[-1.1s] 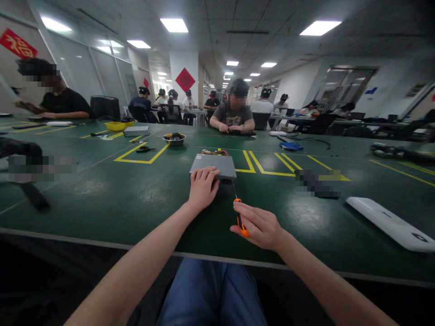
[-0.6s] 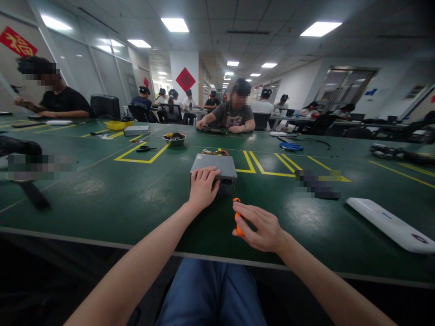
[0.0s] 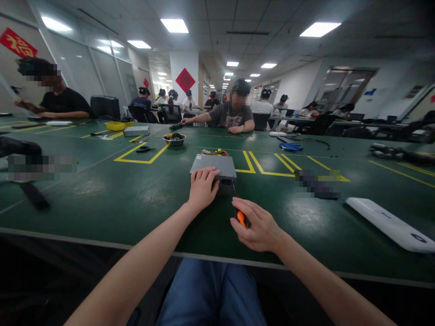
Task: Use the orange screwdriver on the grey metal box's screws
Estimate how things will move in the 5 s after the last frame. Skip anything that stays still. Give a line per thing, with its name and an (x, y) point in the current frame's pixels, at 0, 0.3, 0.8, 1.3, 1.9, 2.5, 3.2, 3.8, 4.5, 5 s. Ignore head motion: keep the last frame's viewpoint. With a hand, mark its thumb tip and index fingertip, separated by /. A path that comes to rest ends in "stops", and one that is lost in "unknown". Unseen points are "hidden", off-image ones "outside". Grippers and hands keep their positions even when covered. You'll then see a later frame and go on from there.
orange and black screwdriver: (239, 213) (242, 213) (242, 212) (239, 213) (239, 215) (245, 210) (243, 208) (245, 208) (231, 207) (232, 208)
right hand: (237, 227)/(230, 222) (236, 222)/(241, 221) (237, 222)/(233, 219) (237, 228)/(232, 220) (234, 233)/(235, 224) (237, 217)/(245, 215) (237, 221)/(238, 218) (241, 217)/(245, 219) (229, 214)/(231, 216) (227, 212)/(236, 211)

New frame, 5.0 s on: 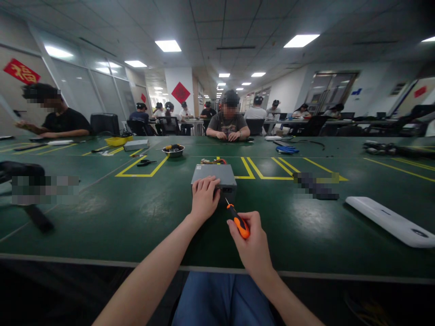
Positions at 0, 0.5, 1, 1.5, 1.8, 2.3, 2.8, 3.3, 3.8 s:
orange and black screwdriver: (235, 216) (228, 223) stops
right hand: (230, 222)/(238, 219) (220, 216)/(227, 221) (224, 212)/(228, 219) (223, 213)/(226, 218) (227, 212)/(223, 216) stops

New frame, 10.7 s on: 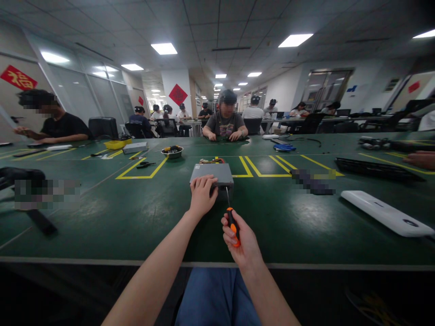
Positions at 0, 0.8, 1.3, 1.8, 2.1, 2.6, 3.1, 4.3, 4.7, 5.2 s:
orange and black screwdriver: (231, 219) (224, 217) (223, 217) (222, 217) (223, 217) (223, 218) (222, 218) (221, 217) (221, 217) (234, 217)
right hand: (232, 212)/(228, 215) (221, 207)/(221, 214) (219, 207)/(220, 214) (220, 208)/(222, 213) (223, 207)/(219, 211) (221, 207)/(221, 211) (220, 209)/(220, 212) (223, 208)/(217, 210) (222, 210)/(216, 211) (235, 212)/(230, 213)

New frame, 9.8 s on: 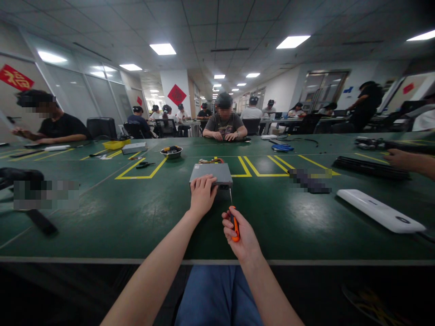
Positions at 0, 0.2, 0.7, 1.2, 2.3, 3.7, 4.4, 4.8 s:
orange and black screwdriver: (233, 216) (235, 215) (225, 217) stops
right hand: (232, 207)/(232, 211) (234, 208)/(231, 209) (224, 206)/(220, 212) (222, 206)/(221, 212) (221, 208)/(221, 212) (223, 206)/(217, 208) (220, 207)/(221, 212) (221, 205)/(220, 211)

